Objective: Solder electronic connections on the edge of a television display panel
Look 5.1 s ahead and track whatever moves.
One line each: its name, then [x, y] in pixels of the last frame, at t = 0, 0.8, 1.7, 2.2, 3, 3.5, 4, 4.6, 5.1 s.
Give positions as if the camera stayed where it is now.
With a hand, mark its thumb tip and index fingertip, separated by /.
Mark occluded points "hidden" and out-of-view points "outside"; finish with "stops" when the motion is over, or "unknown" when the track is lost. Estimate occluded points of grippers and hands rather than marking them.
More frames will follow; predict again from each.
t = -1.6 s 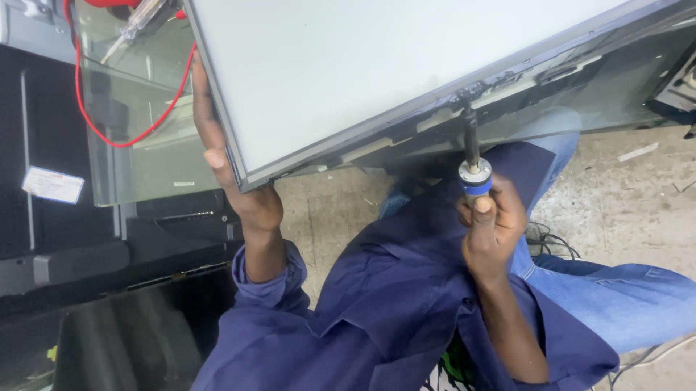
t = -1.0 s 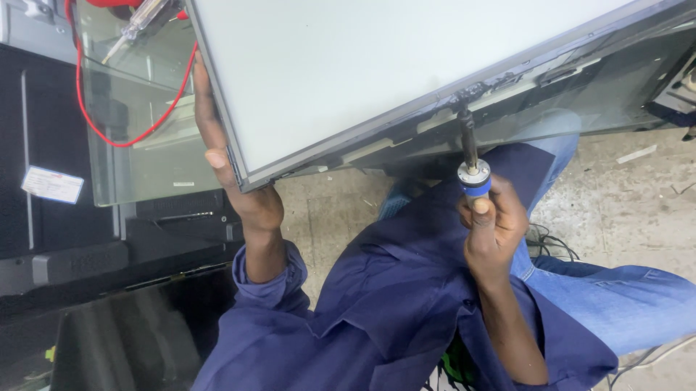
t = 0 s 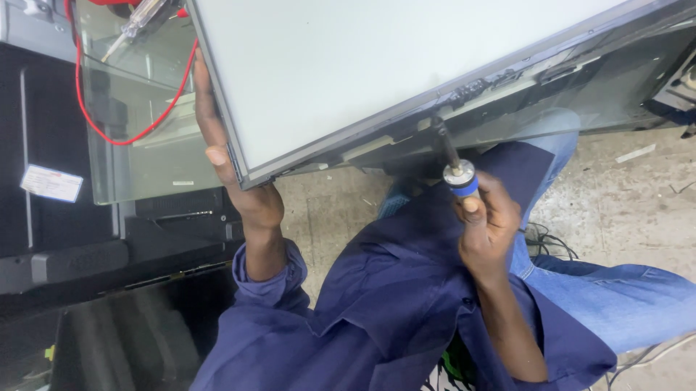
soldering iron with blue and grey handle: [460, 176] [473, 173] [459, 177] [469, 174] [481, 172] [496, 170] [499, 174] [495, 174] [505, 174]
right hand: [468, 198]/[459, 172] [480, 196]/[471, 174] [467, 199]/[457, 176] [478, 196]/[468, 172] [489, 195]/[477, 175] [499, 195]/[493, 173] [499, 198]/[499, 172] [492, 195]/[499, 172] [502, 195]/[514, 172]

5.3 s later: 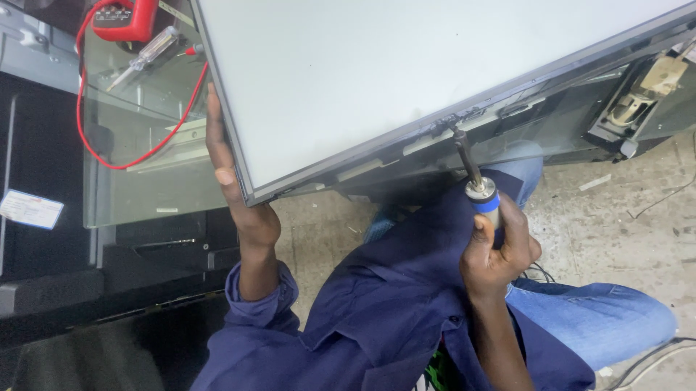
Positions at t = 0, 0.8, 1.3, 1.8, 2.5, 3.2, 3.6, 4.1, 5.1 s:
soldering iron with blue and grey handle: [482, 192] [521, 196] [507, 209] [520, 199] [513, 197] [496, 188] [493, 182] [475, 185] [476, 186]
left hand: [227, 173]/[221, 90] [220, 167]/[209, 90] [217, 164]/[205, 85] [209, 149]/[202, 76] [197, 143]/[195, 68] [205, 147]/[200, 73] [211, 151]/[203, 76] [211, 155]/[204, 77] [225, 162]/[221, 77]
right hand: [475, 214]/[488, 191] [520, 210]/[548, 196] [514, 223]/[539, 203] [527, 214]/[555, 195] [514, 211]/[542, 193] [498, 209]/[512, 185] [499, 204]/[503, 182] [484, 208]/[481, 186] [490, 202]/[467, 190]

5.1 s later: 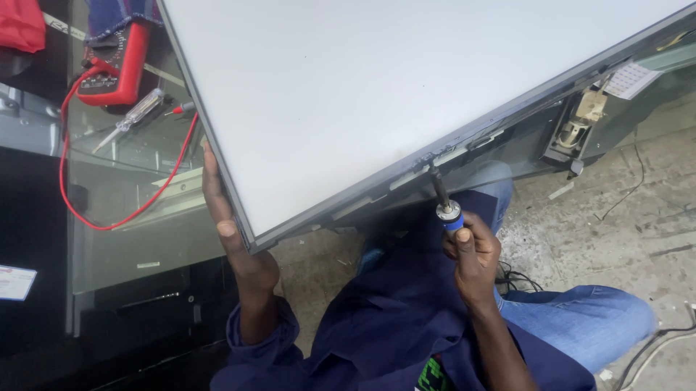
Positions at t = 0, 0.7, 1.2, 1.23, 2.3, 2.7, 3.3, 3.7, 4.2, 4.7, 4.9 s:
soldering iron with blue and grey handle: [449, 213] [447, 215] [445, 216] [445, 216] [435, 216] [446, 212] [443, 212] [441, 214] [436, 217] [442, 213] [443, 212]
right hand: [463, 226]/[442, 216] [463, 228]/[441, 220] [458, 229]/[439, 219] [458, 230]/[439, 219] [447, 228]/[432, 220] [457, 226]/[440, 215] [455, 225]/[438, 215] [452, 226]/[436, 216] [447, 231]/[433, 221] [455, 225]/[438, 215] [457, 224]/[439, 214]

